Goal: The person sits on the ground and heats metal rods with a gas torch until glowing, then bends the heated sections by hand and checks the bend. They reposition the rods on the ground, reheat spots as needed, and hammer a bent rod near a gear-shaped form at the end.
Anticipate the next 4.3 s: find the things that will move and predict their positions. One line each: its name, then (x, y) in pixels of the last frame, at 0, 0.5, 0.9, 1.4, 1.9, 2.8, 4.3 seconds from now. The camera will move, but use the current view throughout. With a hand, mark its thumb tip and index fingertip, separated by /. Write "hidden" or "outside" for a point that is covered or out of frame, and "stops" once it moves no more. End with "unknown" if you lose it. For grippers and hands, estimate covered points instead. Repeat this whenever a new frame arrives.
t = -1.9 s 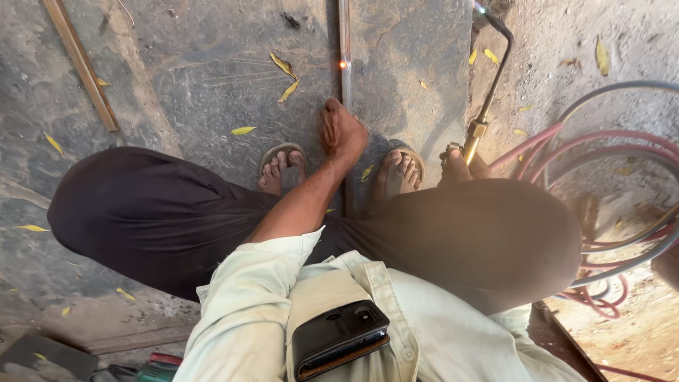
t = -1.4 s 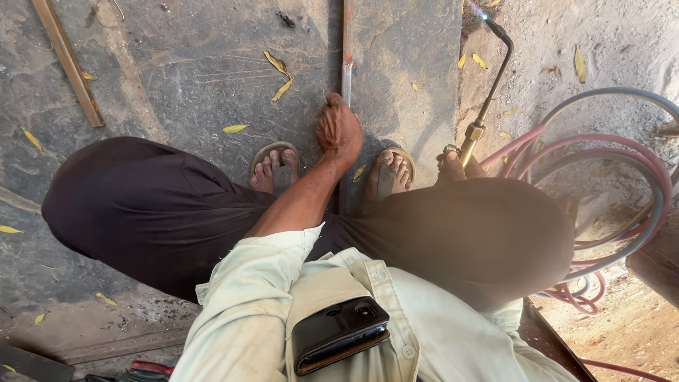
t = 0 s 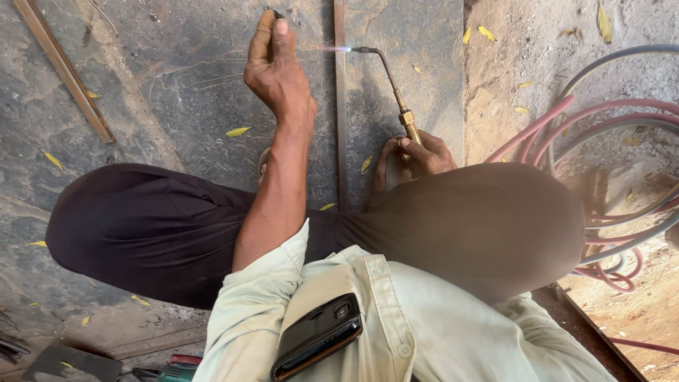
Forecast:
left hand: (284, 29)/(274, 17) (289, 39)/(279, 28) (292, 41)/(282, 32) stops

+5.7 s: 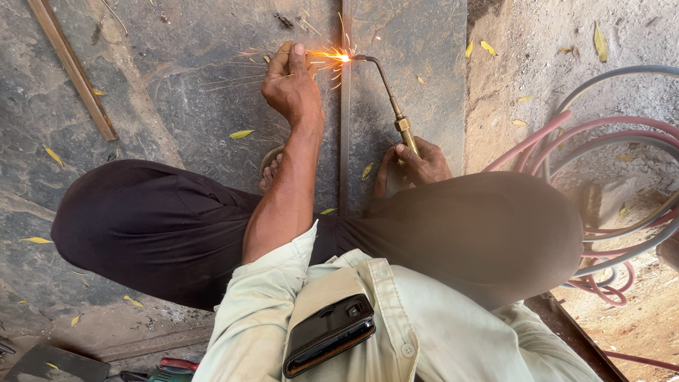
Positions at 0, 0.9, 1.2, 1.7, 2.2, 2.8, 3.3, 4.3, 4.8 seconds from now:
brass gas torch: (402, 124) (400, 123) (400, 124) (400, 124) (413, 126) (452, 81) (416, 128) (401, 131) (399, 130)
left hand: (297, 48)/(292, 44) (298, 48)/(291, 44) (298, 48)/(292, 44) (297, 48)/(292, 44) (301, 49)/(294, 44) (281, 27)/(273, 20) (289, 43)/(282, 44) (301, 65)/(297, 58) (300, 64)/(297, 60)
right hand: (399, 146)/(396, 152) (397, 146)/(395, 151) (397, 146)/(396, 152) (395, 147)/(393, 154) (400, 143)/(395, 146) (418, 104)/(412, 110) (400, 143)/(398, 146) (393, 152)/(396, 157) (392, 152)/(396, 155)

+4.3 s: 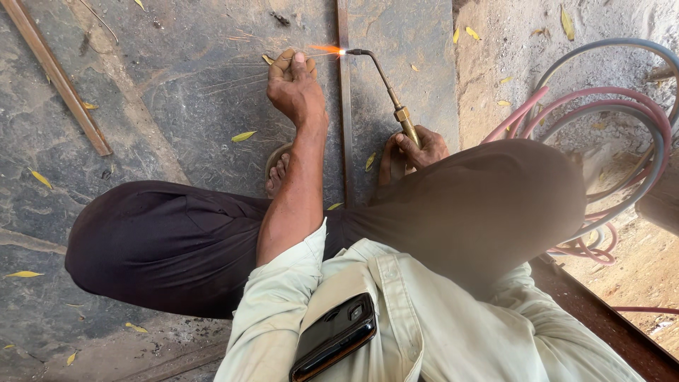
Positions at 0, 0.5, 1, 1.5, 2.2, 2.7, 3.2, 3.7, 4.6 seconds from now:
brass gas torch: (402, 114) (400, 113) (399, 114) (398, 115) (454, 68) (466, 64) (468, 65) (426, 98) (401, 118)
left hand: (299, 56)/(293, 49) (298, 55)/(294, 51) (298, 56)/(295, 53) (297, 57)/(295, 54) (350, 83)/(330, 86) (349, 103)/(335, 100) (347, 102)/(340, 102) (306, 46)/(297, 38) (303, 60)/(294, 53)
right hand: (398, 135)/(400, 141) (396, 135)/(399, 138) (396, 136)/(398, 139) (395, 137)/(397, 141) (417, 97)/(412, 103) (408, 125)/(401, 129) (429, 93)/(421, 100) (417, 129)/(411, 135) (399, 139)/(395, 145)

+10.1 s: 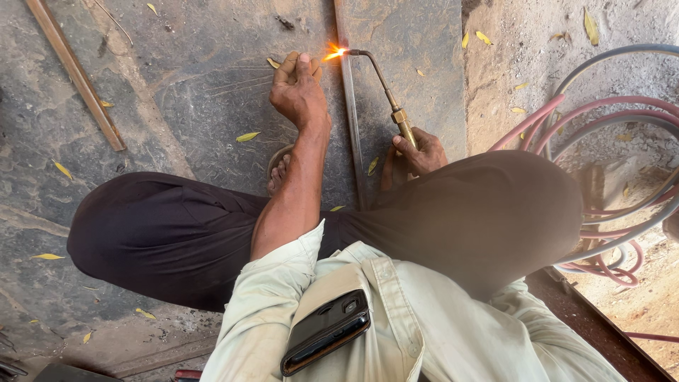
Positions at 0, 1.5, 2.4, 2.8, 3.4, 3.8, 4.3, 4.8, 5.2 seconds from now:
brass gas torch: (399, 117) (446, 93) (412, 106) (410, 106) (406, 104) stops
square steel tube: (344, 54) (340, 49) (350, 41) stops
thin filler wire: (319, 57) hidden hidden (323, 35) (327, 41) stops
left hand: (304, 57)/(298, 54) (359, 103)/(341, 99) (339, 86)/(327, 84) (307, 34)/(295, 22) (312, 43)/(305, 36) stops
right hand: (395, 137)/(397, 144) (432, 115)/(429, 119) (408, 128)/(406, 134) (409, 128)/(405, 136) (405, 126)/(405, 135) stops

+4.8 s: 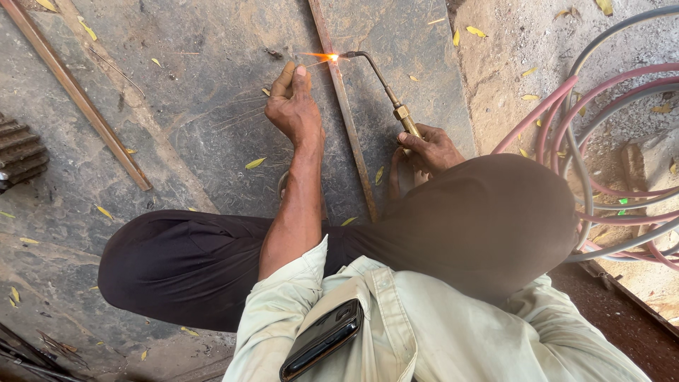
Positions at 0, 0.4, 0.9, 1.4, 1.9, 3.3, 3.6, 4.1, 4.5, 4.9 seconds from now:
left hand: (301, 70)/(294, 63) (303, 70)/(296, 63) (304, 70)/(298, 64) (303, 72)/(298, 66) (302, 73)/(297, 67) (305, 76)/(298, 69) (304, 76)/(298, 70) (304, 75)/(298, 69) (301, 75)/(294, 68) (250, 84)/(249, 82)
right hand: (401, 134)/(406, 145) (402, 136)/(406, 148) (402, 137)/(405, 150) (401, 139)/(404, 152) (400, 139)/(403, 152) (397, 143)/(401, 157) (396, 144)/(402, 157) (396, 144)/(404, 159) (396, 145)/(402, 158) (398, 146)/(404, 138)

